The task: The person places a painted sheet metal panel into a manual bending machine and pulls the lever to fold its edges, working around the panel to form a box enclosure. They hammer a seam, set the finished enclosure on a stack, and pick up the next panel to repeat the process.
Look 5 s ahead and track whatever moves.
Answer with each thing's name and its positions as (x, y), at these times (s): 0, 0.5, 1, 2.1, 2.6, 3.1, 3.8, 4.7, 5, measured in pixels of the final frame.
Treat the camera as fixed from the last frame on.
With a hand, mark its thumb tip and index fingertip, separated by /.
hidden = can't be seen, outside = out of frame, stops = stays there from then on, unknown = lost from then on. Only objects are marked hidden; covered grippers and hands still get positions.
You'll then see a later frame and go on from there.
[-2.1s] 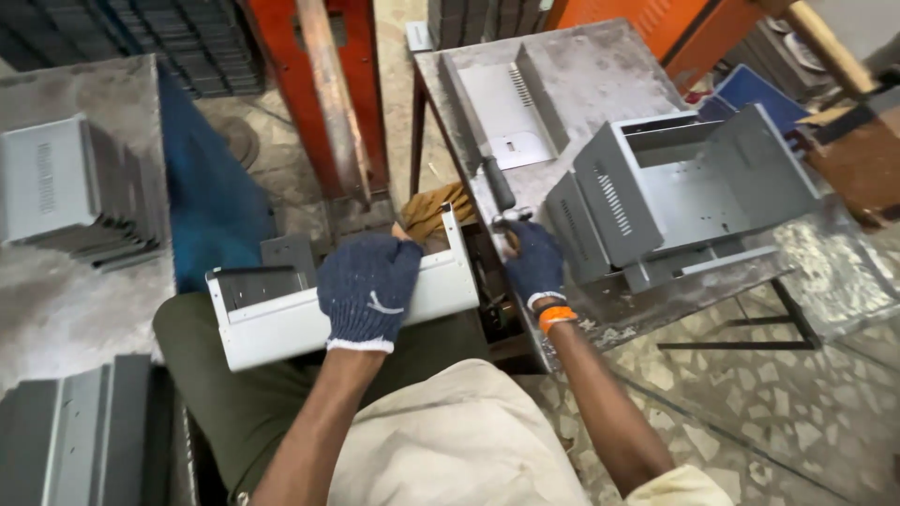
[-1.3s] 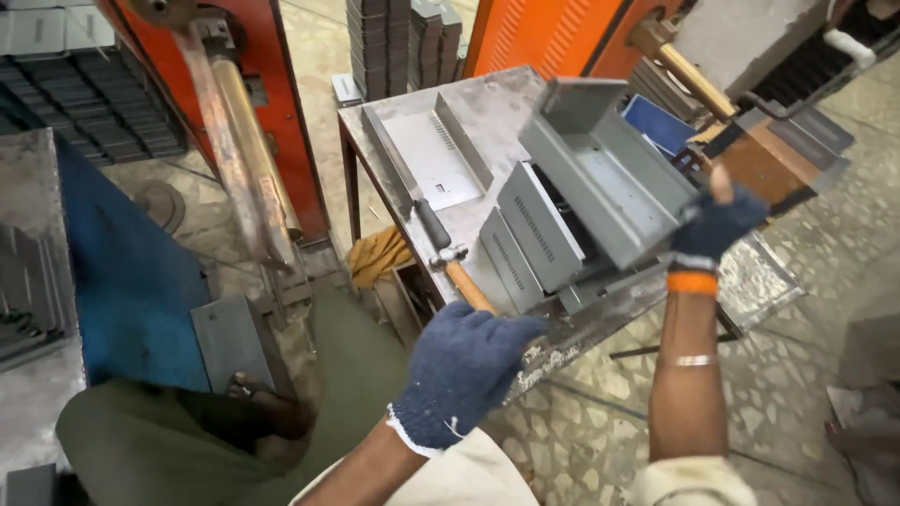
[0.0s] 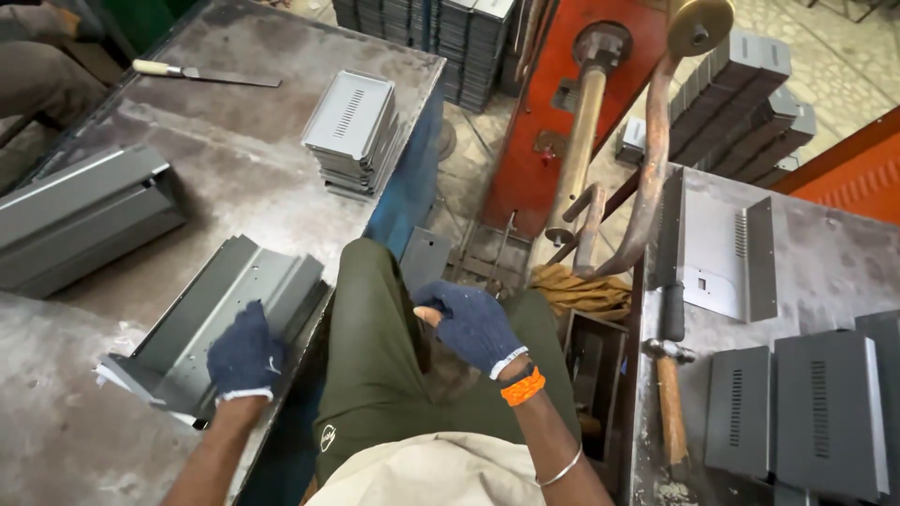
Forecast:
large grey folded panel with holes: (218, 330) (352, 180) (448, 191) (815, 297) (682, 299) (683, 302) (740, 246) (745, 219) (756, 204)
small grey vented plate: (347, 114) (347, 114) (335, 138) (461, 313) (512, 304) (521, 286) (554, 243) (561, 217) (568, 202)
left hand: (265, 341)/(255, 313) (338, 204)/(325, 155) (323, 171)/(323, 165) (421, 241)/(454, 251) (505, 268)/(517, 290) (536, 238)/(530, 272) (585, 339)/(556, 206) (588, 307)/(562, 181) (583, 300)/(566, 187)
right hand: (416, 310)/(419, 300) (404, 258)/(434, 211) (461, 278)/(502, 258) (769, 320)/(765, 310) (614, 366)/(604, 343) (612, 355)/(612, 331) (654, 285)/(656, 277) (658, 266)/(657, 261) (664, 256)/(666, 254)

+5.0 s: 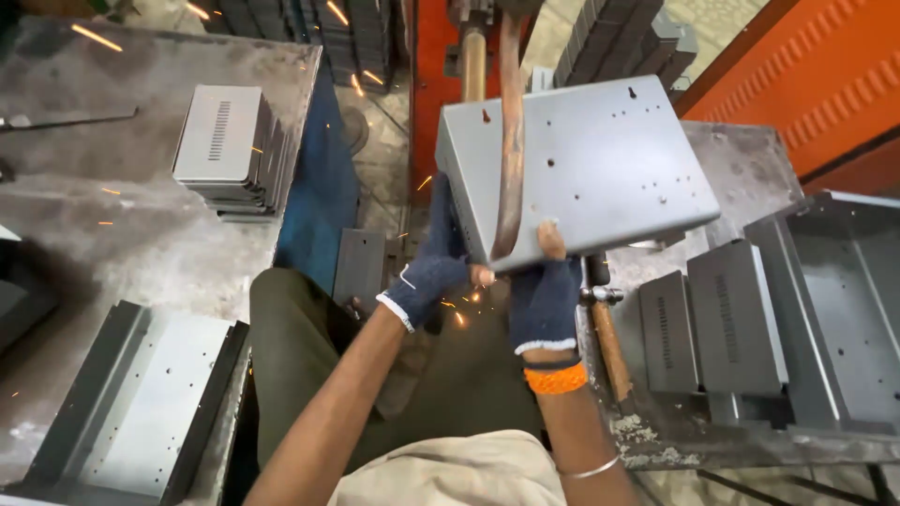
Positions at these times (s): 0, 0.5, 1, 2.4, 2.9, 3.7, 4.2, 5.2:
large grey folded panel with holes: (577, 171) (547, 219) (567, 194) (564, 180) (567, 178) (539, 176) (499, 172) (504, 286)
small grey vented plate: (457, 190) hidden hidden hidden hidden hidden hidden (457, 267)
left hand: (487, 286)/(446, 177) (428, 249)/(435, 207) (465, 237)/(484, 221) (464, 240)/(478, 218) (467, 243)/(480, 221) (460, 277)/(440, 223) (405, 257)/(392, 217) (476, 234)/(439, 204)
right hand: (546, 226)/(550, 222) (593, 274)/(591, 263) (627, 249)/(622, 239) (621, 236)/(616, 224) (616, 232)/(617, 221) (605, 221)/(593, 213) (562, 218)/(561, 205) (558, 249)/(577, 228)

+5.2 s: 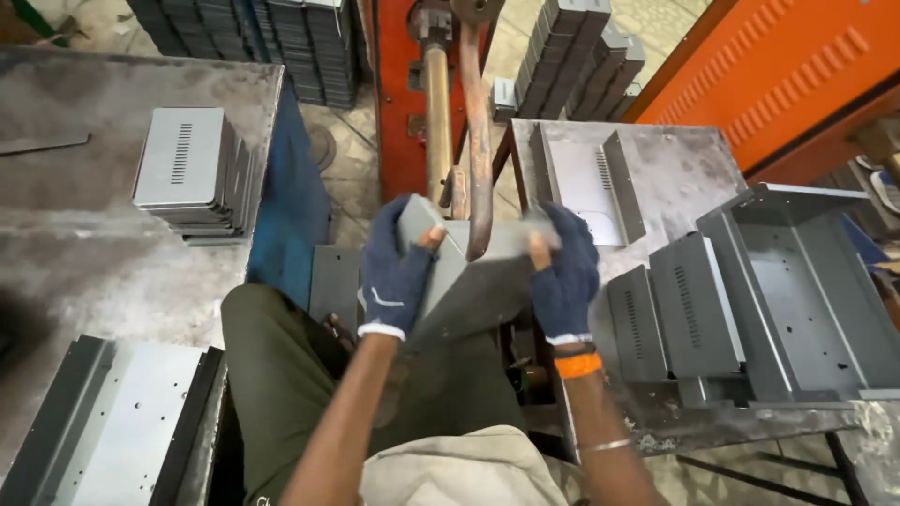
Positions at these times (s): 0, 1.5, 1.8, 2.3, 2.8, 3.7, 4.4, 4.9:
large grey folded panel with holes: (475, 274) (562, 221) (558, 202) (544, 201) (541, 282) (390, 288) (350, 188) (352, 187)
small grey vented plate: (429, 260) (444, 253) (445, 235) (436, 246) (426, 300) (284, 244) (277, 101) (284, 99)
left hand: (445, 226)/(407, 200) (464, 272)/(442, 208) (460, 253)/(441, 192) (437, 236)/(430, 199) (339, 245)/(378, 225) (438, 266)/(408, 302) (423, 200)/(413, 195) (430, 198)/(414, 191)
right hand: (523, 235)/(540, 214) (504, 208)/(517, 211) (508, 200)/(518, 196) (506, 198)/(513, 197) (500, 242)/(529, 273) (529, 304)/(536, 257) (460, 265)/(482, 205) (465, 258)/(488, 206)

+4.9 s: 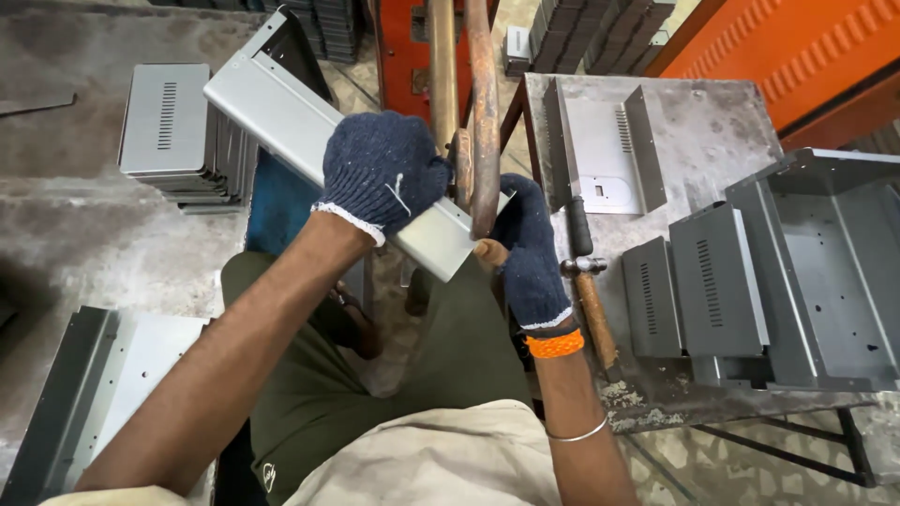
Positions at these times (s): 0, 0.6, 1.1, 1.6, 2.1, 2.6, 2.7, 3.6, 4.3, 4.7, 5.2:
wooden-handled ball-peen hammer: (593, 312) (593, 312) (593, 312) (593, 312) (592, 297) (591, 395) (593, 400) (600, 325) stops
large grey folded panel with holes: (349, 155) (339, 157) (359, 145) (364, 171) (357, 287) (390, 294) (401, 299) (644, 374) (800, 335) (777, 331) (777, 331)
small grey vented plate: (267, 49) (255, 51) (277, 40) (275, 66) (234, 260) (274, 297) (285, 300) (530, 294) (878, 323) (860, 310) (860, 310)
large grey folded panel with holes: (105, 394) (105, 394) (105, 394) (105, 394) (105, 394) (105, 394) (105, 394) (105, 394) (105, 394) (105, 394) (102, 435)
left hand: (436, 167)/(418, 159) (437, 166)/(421, 162) (449, 148)/(434, 138) (447, 165)/(432, 157) (425, 238)/(409, 251) (437, 240)/(430, 254) (445, 242)/(437, 256) (728, 384)/(709, 403) (656, 309)/(653, 308) (472, 263)/(481, 254) (187, 414)/(185, 414)
right hand: (474, 237)/(501, 178) (483, 232)/(499, 176) (500, 191)/(501, 163) (504, 212)/(507, 186) (624, 279)/(628, 271) (580, 346)/(574, 362) (585, 345)/(581, 361) (809, 328)/(770, 372) (708, 329)/(733, 319) (489, 303)/(496, 294) (312, 335)/(323, 323)

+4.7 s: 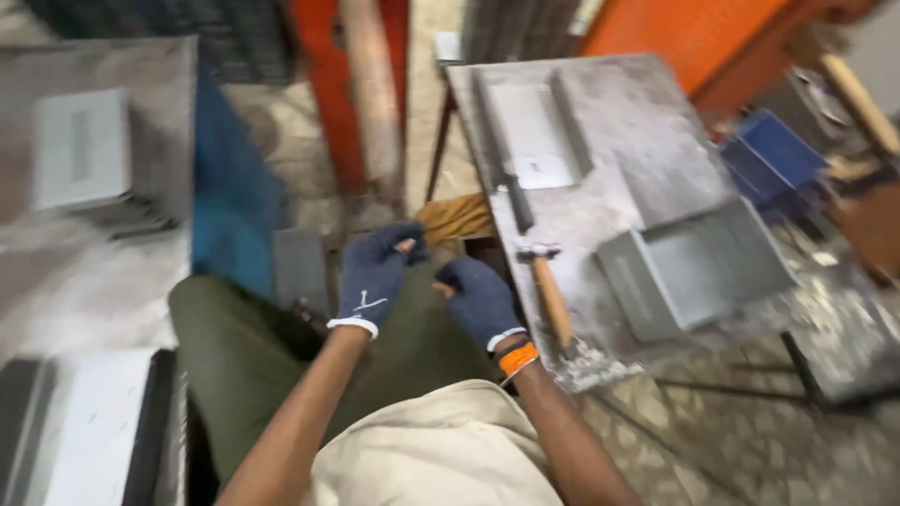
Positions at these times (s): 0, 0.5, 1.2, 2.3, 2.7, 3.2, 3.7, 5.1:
large grey folded panel with holes: (82, 429) (46, 480) (152, 197) (224, 169) outside (645, 56) (423, 157) (451, 165)
small grey vented plate: (82, 148) (82, 148) (82, 148) (133, 224) (65, 183) (241, 191) (260, 223) (351, 224)
left hand: (410, 248)/(418, 238) (146, 446)/(144, 447) (83, 194)/(52, 176) (119, 249)/(103, 240) (39, 262)/(51, 204) (191, 197)/(251, 149) (226, 211)/(277, 179) (323, 188)/(349, 222)
right hand: (437, 287)/(443, 278) (261, 337)/(272, 325) (231, 266)/(267, 213) (239, 231)/(303, 198) (144, 132)/(246, 91) (613, 99)/(624, 107) (465, 176)/(465, 180) (463, 231)/(452, 219)

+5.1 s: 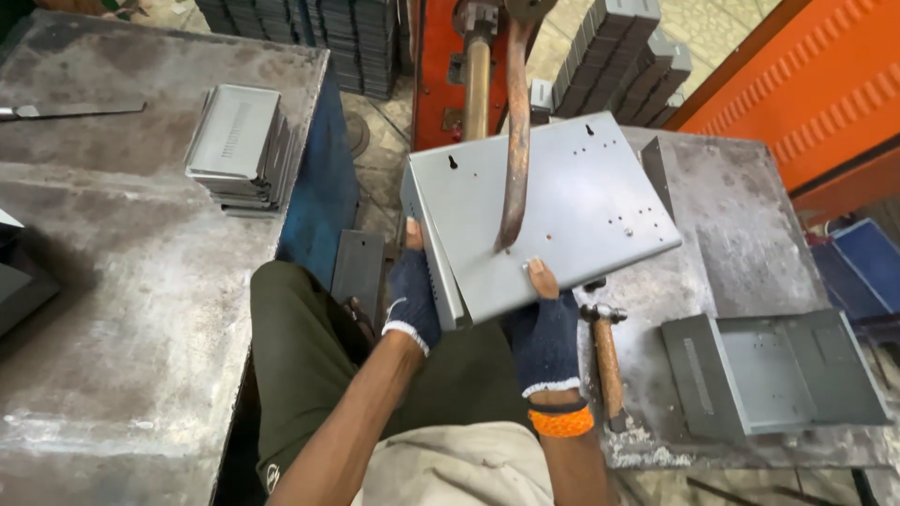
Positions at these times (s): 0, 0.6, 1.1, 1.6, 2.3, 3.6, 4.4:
large grey folded panel with holes: (546, 214) (553, 190) (558, 163) (561, 166) (549, 196) (570, 176) (562, 164)
small grey vented plate: (429, 246) (444, 232) (452, 195) (454, 192) hidden hidden hidden
left hand: (419, 212)/(429, 244) (488, 302)/(422, 201) (486, 278)/(436, 173) (490, 276)/(432, 178) (437, 211)/(439, 179) (460, 225)/(482, 212) (504, 259)/(489, 211)
right hand: (537, 275)/(526, 260) (554, 238)/(560, 229) (551, 202)/(547, 204) (554, 206)/(552, 207) (604, 246)/(598, 239) (618, 237)/(617, 224) (624, 198)/(616, 196)

